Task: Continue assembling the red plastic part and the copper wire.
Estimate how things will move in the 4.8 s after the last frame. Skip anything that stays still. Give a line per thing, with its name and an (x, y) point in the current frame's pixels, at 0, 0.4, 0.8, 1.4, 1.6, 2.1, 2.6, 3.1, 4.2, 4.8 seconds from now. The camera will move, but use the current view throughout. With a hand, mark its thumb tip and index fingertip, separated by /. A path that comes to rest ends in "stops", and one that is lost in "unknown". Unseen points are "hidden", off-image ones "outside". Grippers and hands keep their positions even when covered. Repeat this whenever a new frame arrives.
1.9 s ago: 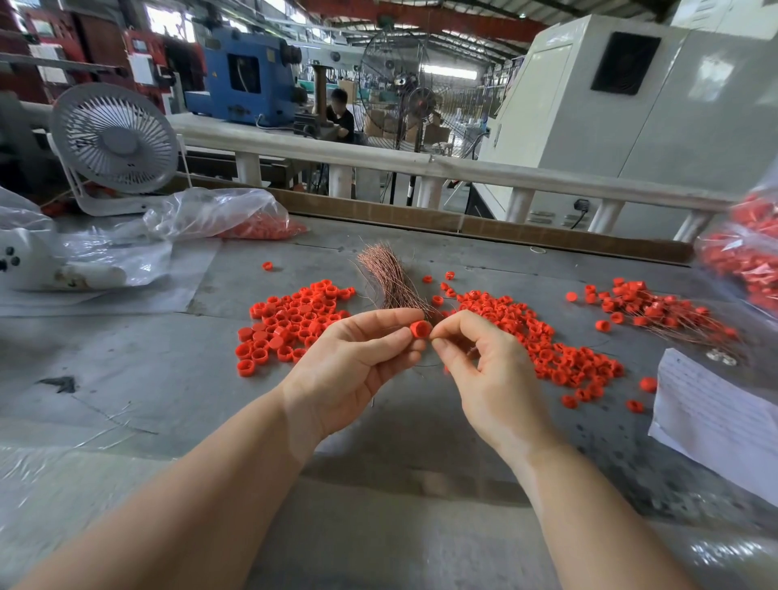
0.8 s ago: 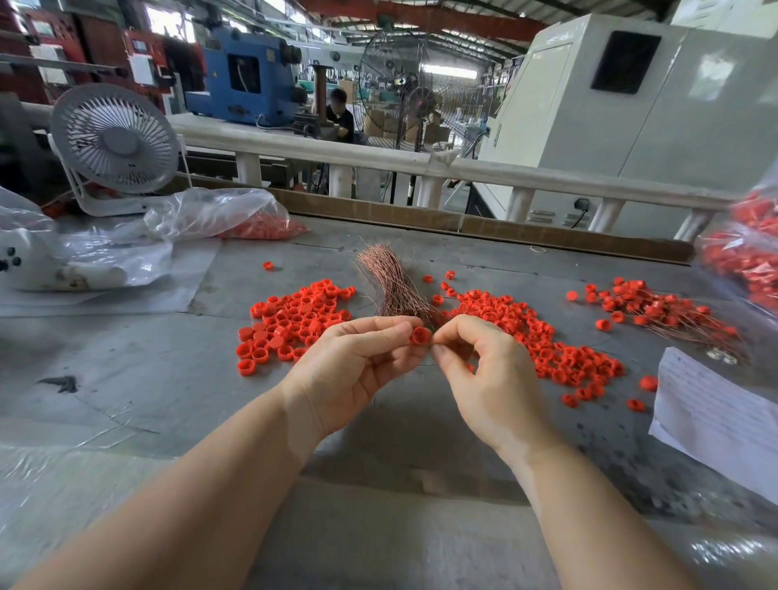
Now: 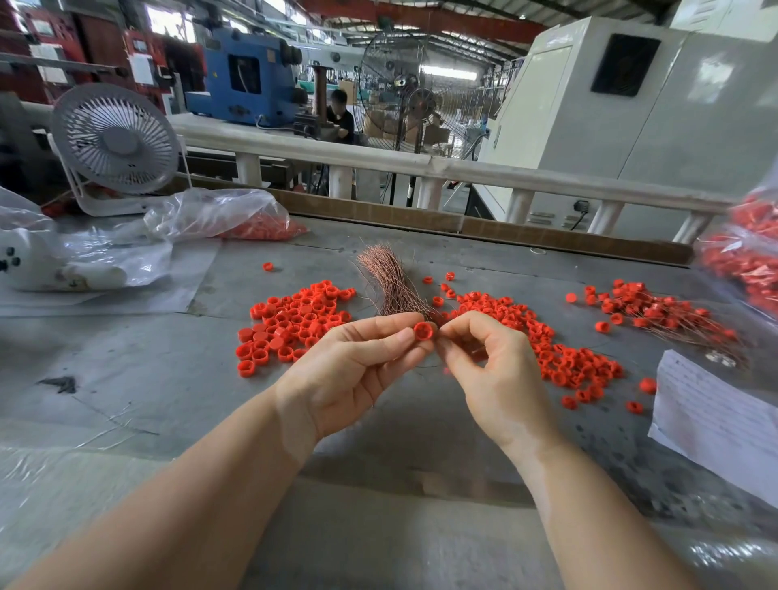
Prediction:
left hand: (411, 340)/(430, 322) (411, 340)/(431, 316) (413, 335)/(433, 317) (409, 331)/(428, 312) (410, 335)/(428, 315) (405, 329)/(428, 317) (406, 340)/(426, 324) (406, 325)/(426, 325) (407, 334)/(430, 319) (411, 336)/(432, 317)
right hand: (428, 335)/(428, 347) (424, 333)/(420, 339) (423, 342)/(411, 343) (423, 340)/(419, 347) (428, 342)/(423, 343) (432, 343)/(426, 341) (432, 342)/(428, 343) (435, 346)/(429, 346) (438, 341)/(432, 339) (426, 343)/(421, 344)

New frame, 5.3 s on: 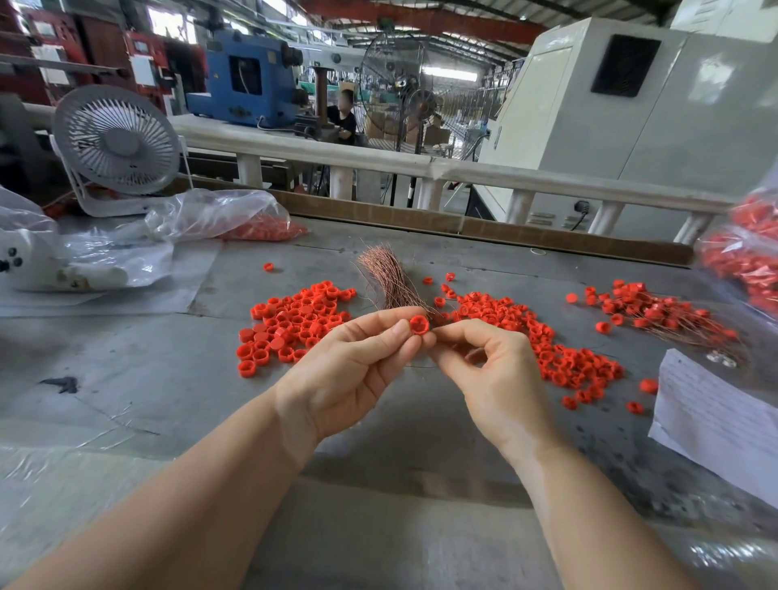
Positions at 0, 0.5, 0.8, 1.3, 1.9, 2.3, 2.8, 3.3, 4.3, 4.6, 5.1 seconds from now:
red plastic cap: (418, 324) (420, 325) (421, 329) (422, 328) (421, 326) (404, 315) (399, 320) (411, 321) (424, 328) stops
thin copper wire: (429, 336) (431, 336) (432, 339) (434, 338) (436, 341) (418, 356) (404, 353) (403, 356) (378, 392) stops
left hand: (406, 331)/(425, 312) (408, 333)/(428, 315) (409, 341)/(428, 317) (412, 337)/(434, 315) (415, 333)/(437, 318) (401, 321)/(416, 307) (391, 323)/(407, 310) (405, 324)/(419, 308) (416, 333)/(429, 319) stops
right hand: (421, 343)/(416, 338) (422, 344)/(416, 337) (422, 346)/(419, 340) (422, 344)/(416, 341) (422, 347)/(421, 352) (453, 342)/(448, 328) (481, 355)/(466, 345) (473, 355)/(464, 355) (444, 325)/(441, 329) stops

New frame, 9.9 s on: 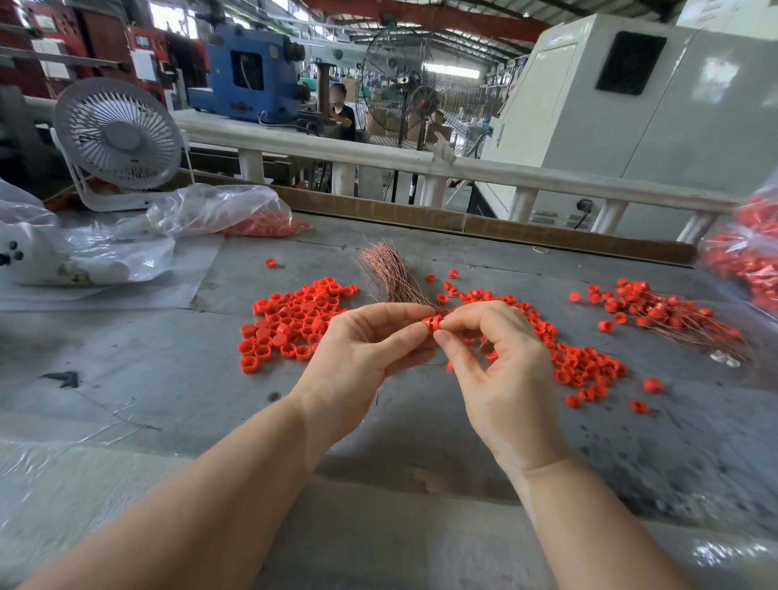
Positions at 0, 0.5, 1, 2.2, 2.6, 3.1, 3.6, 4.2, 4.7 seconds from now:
right hand: (439, 326)/(438, 330) (440, 326)/(437, 325) (443, 328)/(438, 328) (442, 324)/(438, 319) (440, 323)/(439, 319) (440, 327)/(440, 324) (440, 325)/(443, 330) (440, 329)/(441, 333) (495, 348)/(492, 346)

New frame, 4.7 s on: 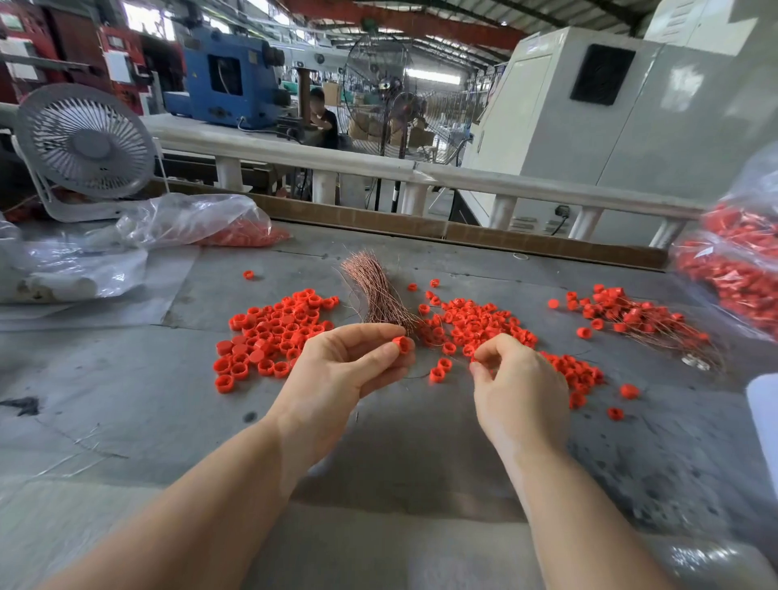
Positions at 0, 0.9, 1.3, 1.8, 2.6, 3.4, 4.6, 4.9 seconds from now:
small red plastic insert: hidden hidden hidden (436, 347) (423, 341) (424, 334) (416, 339) (413, 340)
right hand: (476, 358)/(473, 356) (528, 379)/(503, 366) (489, 368)/(487, 364) (434, 352)/(429, 343) (424, 339)/(416, 330) (426, 334)/(421, 332) (425, 340)/(415, 337) (418, 345)/(413, 343)

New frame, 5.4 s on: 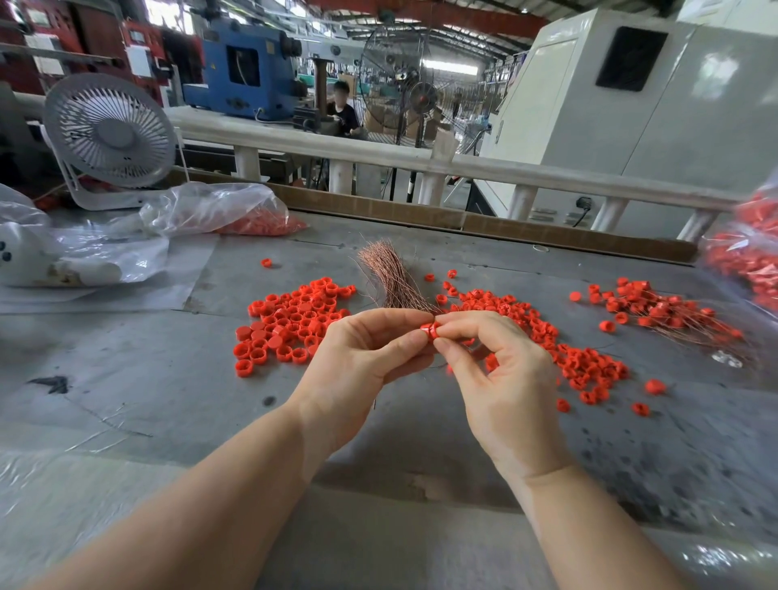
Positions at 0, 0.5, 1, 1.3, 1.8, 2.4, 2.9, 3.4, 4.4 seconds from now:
red plastic cap: (427, 331) (426, 334) (430, 335) (429, 335) (430, 340) (439, 344) (445, 344) (433, 349) (425, 336)
thin copper wire: hidden hidden hidden hidden hidden (414, 374) (418, 379) (412, 374) (440, 277)
left hand: (428, 340)/(442, 321) (431, 342)/(442, 325) (425, 345)/(444, 324) (427, 343)/(437, 326) (426, 349)/(437, 335) (426, 341)/(451, 338) (427, 350)/(454, 343) (434, 340)/(442, 346) (423, 342)/(423, 321)
right hand: (440, 335)/(433, 334) (435, 339)/(430, 340) (435, 339)/(432, 340) (435, 334)/(428, 335) (435, 339)/(429, 340) (436, 346)/(443, 347) (444, 345)/(451, 354) (427, 348)/(437, 352) (454, 335)/(443, 320)

